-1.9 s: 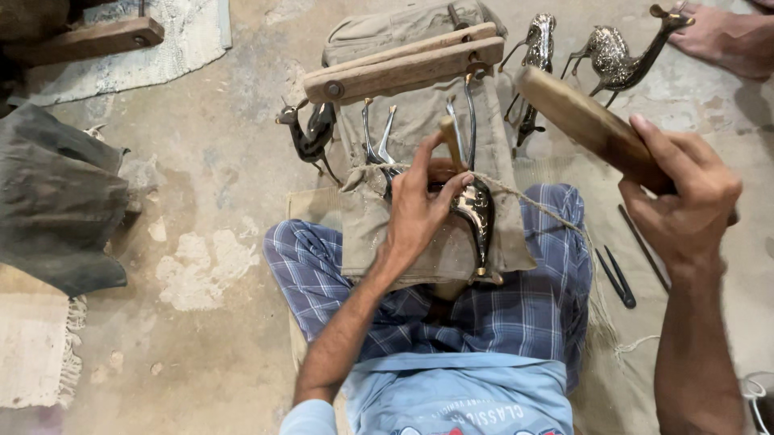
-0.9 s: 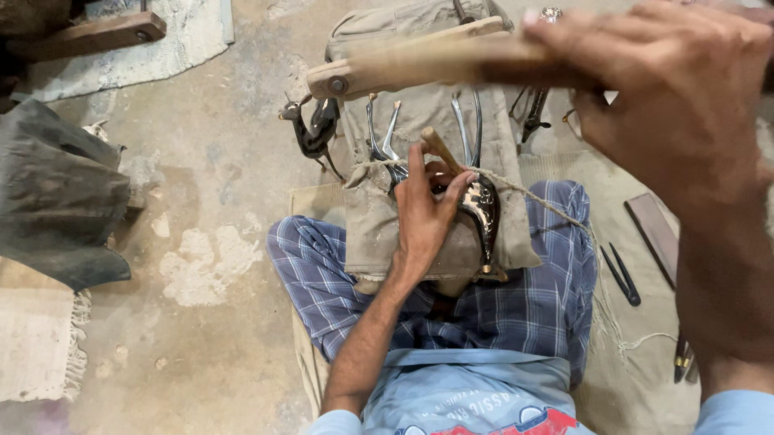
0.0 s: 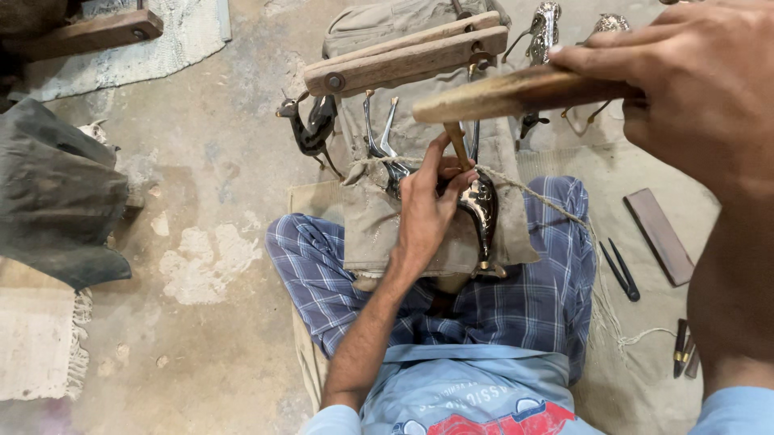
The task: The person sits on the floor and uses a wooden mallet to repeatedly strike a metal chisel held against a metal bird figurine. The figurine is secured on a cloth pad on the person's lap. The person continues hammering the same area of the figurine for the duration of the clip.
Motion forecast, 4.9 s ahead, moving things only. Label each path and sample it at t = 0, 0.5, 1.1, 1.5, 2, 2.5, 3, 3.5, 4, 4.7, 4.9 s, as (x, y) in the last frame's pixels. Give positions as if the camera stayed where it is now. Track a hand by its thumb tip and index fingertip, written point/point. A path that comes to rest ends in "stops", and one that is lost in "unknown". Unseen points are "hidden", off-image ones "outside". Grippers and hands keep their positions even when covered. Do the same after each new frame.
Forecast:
flat wooden mallet: (587, 85) (588, 83) (572, 94) (548, 57) (595, 56) (673, 144) (652, 216) (633, 190) (631, 201) (650, 86) (635, 113)
slim metal chisel: (458, 145) (452, 146) (445, 159) (446, 154) (473, 145) (521, 163) (522, 152) (542, 182) (543, 185) (485, 141) (487, 142)
left hand: (473, 173)/(453, 131) (471, 172)/(446, 137) (470, 174)/(441, 154) (468, 173)/(442, 144) (484, 177)/(470, 135) (495, 191)/(523, 155) (502, 180)/(527, 148) (506, 197)/(545, 172) (507, 200)/(545, 173) (486, 175)/(480, 133) (487, 175)/(480, 133)
right hand: (612, 75)/(565, 45) (620, 82)/(567, 55) (602, 80)/(546, 51) (581, 77)/(530, 50) (634, 98)/(606, 45) (647, 179)/(659, 137) (612, 230)/(637, 201) (584, 230)/(597, 227) (621, 220)/(641, 218) (654, 136)/(665, 72) (672, 131)/(647, 58)

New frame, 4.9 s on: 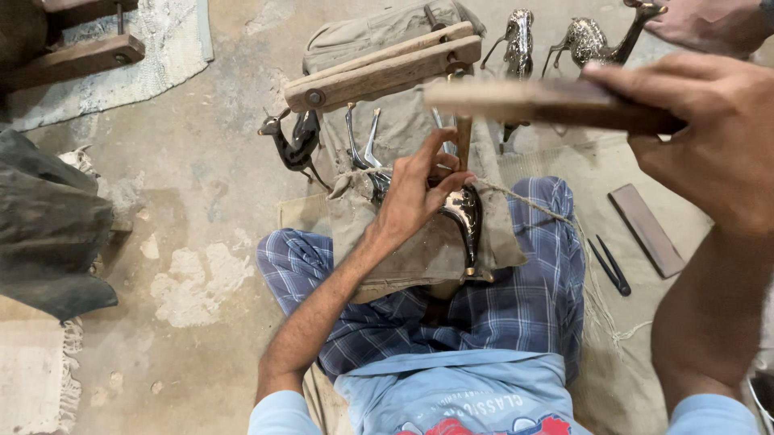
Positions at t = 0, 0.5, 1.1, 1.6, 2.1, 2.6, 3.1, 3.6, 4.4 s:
flat wooden mallet: (599, 106) (614, 127) (624, 166) (635, 182) (596, 136) (547, 85) (555, 84) (575, 100) (633, 116)
slim metal chisel: (464, 143) (481, 156) (505, 168) (515, 185) (436, 157) (425, 166) (434, 161) (458, 153) (488, 165)
left hand: (467, 175)/(457, 135) (472, 184)/(479, 143) (483, 195)/(508, 156) (483, 200)/(516, 172) (455, 183)/(426, 141) (452, 187)/(412, 153) (455, 186)/(421, 150) (463, 186)/(447, 141) (475, 199)/(485, 148)
right hand: (636, 122)/(604, 53) (641, 149)/(635, 85) (642, 194)/(655, 147) (626, 191)/(649, 160) (612, 162)/(620, 108) (568, 89)/(536, 45) (565, 71)/(521, 41) (591, 86)/(563, 55) (628, 159)/(641, 109)

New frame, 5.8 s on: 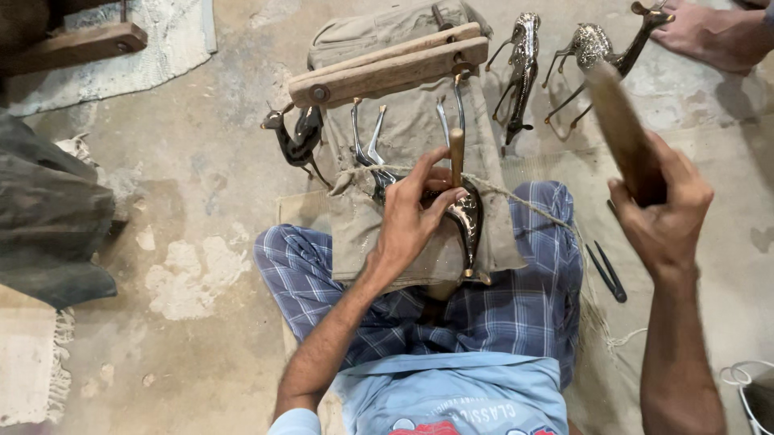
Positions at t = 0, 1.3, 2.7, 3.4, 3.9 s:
flat wooden mallet: (631, 147) (597, 207) (589, 146) (587, 101) (615, 136)
slim metal chisel: (457, 158) (525, 198) (449, 164) (461, 161) (491, 169)
left hand: (463, 193)/(451, 148) (489, 216)/(524, 190) (464, 191)/(442, 152) (469, 192)/(455, 153) (476, 201)/(485, 157)
right hand: (616, 185)/(645, 136) (602, 225)/(600, 179) (590, 161)/(568, 120) (616, 132)/(587, 73) (626, 167)/(627, 117)

